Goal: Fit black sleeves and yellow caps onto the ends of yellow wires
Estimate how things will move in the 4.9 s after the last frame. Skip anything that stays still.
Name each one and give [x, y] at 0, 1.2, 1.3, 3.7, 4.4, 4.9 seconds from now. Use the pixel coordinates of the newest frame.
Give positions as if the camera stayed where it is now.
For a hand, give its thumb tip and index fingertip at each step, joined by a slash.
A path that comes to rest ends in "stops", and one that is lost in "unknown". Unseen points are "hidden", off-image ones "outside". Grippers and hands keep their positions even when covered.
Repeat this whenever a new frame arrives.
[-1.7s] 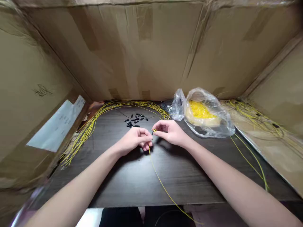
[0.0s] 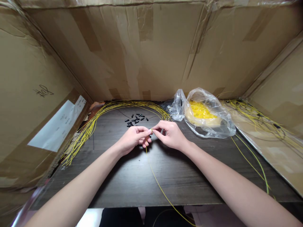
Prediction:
yellow wire: [158, 182] [148, 173] [148, 174] [252, 111] hidden hidden
small yellow cap: [151, 131] [146, 124] [146, 125] [152, 134] hidden hidden
left hand: [153, 132]/[152, 137] [149, 127]/[147, 130] [149, 127]/[148, 131] [153, 135]/[153, 138] [153, 135]/[154, 132] [154, 131]/[151, 143]
right hand: [155, 132]/[152, 133] [175, 110]/[178, 105] [168, 116]/[169, 106] [252, 101]/[261, 103] [151, 130]/[153, 140] [153, 131]/[159, 140]

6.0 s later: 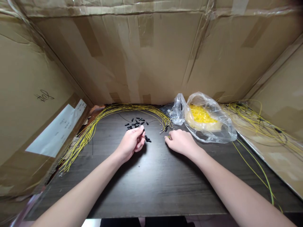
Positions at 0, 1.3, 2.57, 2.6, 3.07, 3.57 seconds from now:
left hand: [146, 126]/[144, 136] [156, 136]/[155, 139] [160, 126]/[157, 129] [158, 125]/[155, 127] [156, 116]/[152, 120] [162, 111]/[155, 121]
right hand: [167, 137]/[173, 142] [173, 119]/[173, 117] [166, 126]/[167, 130] [166, 126]/[167, 129] [167, 126]/[170, 129] [164, 127]/[165, 131]

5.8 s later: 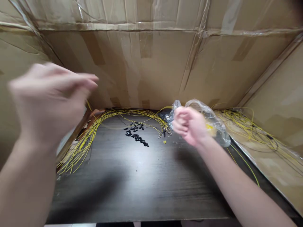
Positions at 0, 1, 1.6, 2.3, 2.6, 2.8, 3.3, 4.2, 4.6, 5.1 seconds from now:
yellow wire: [107, 126] [99, 136] stops
right hand: [181, 113]/[184, 118] [153, 142]/[154, 145] [150, 144]/[151, 147] [151, 144]/[152, 148] [151, 144]/[152, 147] [152, 144]/[152, 147] [153, 144]/[153, 147] [153, 149]/[153, 150] [155, 149]/[155, 150] [152, 153]/[152, 156]

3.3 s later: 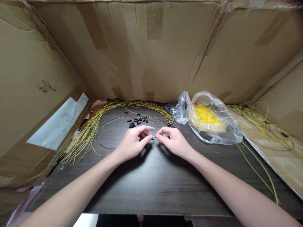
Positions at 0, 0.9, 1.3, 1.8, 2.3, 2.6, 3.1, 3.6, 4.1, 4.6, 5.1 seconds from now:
left hand: [152, 137]/[155, 131] [154, 140]/[153, 143] [152, 139]/[152, 142] [151, 138]/[151, 141] [154, 140]/[154, 143] [154, 141]/[155, 143] [154, 141]/[157, 141] [154, 141]/[154, 143] [151, 137]/[151, 139] [157, 144]/[161, 146] [158, 142]/[165, 143]
right hand: [157, 137]/[157, 139] [157, 141]/[157, 143] [159, 142]/[159, 143] [156, 146]/[156, 149] [158, 142]/[158, 145] [158, 143]/[158, 146] [158, 142]/[158, 145] [158, 141]/[159, 146] [164, 135]/[155, 130] [160, 139]/[158, 114] [159, 141]/[155, 120]

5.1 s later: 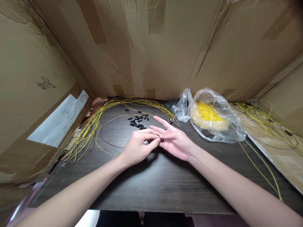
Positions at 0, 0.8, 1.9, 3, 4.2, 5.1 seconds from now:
small black sleeve: [160, 134] [155, 130] [155, 132] [154, 133] [155, 134] [156, 131]
left hand: [160, 140]/[167, 141] [155, 132]/[157, 136] [154, 134]/[155, 137] [153, 134]/[151, 139] [156, 135]/[153, 141] [156, 134]/[153, 138]
right hand: [160, 138]/[156, 117] [158, 132]/[156, 131] [159, 134]/[156, 134] [157, 136]/[155, 135] [158, 135]/[155, 136] [158, 133]/[156, 133]

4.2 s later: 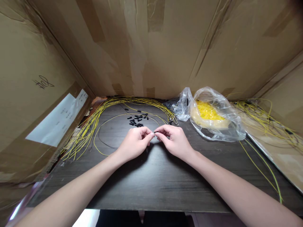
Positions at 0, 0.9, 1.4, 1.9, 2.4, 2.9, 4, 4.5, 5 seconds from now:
yellow wire: [102, 124] [104, 124] [103, 124] [102, 124] [105, 122] [103, 122] [107, 98] [116, 93] [130, 101]
small black sleeve: [154, 133] [156, 130] [154, 132] [153, 135] [156, 126] [155, 130] hidden [137, 116] [154, 131]
left hand: [155, 134]/[153, 140] [155, 134]/[153, 137] [153, 134]/[151, 138] [151, 136]/[149, 137] [160, 139]/[156, 143] [156, 130]/[158, 126] [130, 112]/[130, 109] [136, 115]/[137, 111] [154, 132]/[154, 127]
right hand: [157, 134]/[154, 135] [158, 132]/[156, 132] [158, 134]/[157, 135] [157, 138]/[159, 142] [159, 131]/[158, 133] [158, 134]/[158, 137] [158, 143]/[159, 145] [155, 134]/[164, 141] [154, 134]/[155, 139]

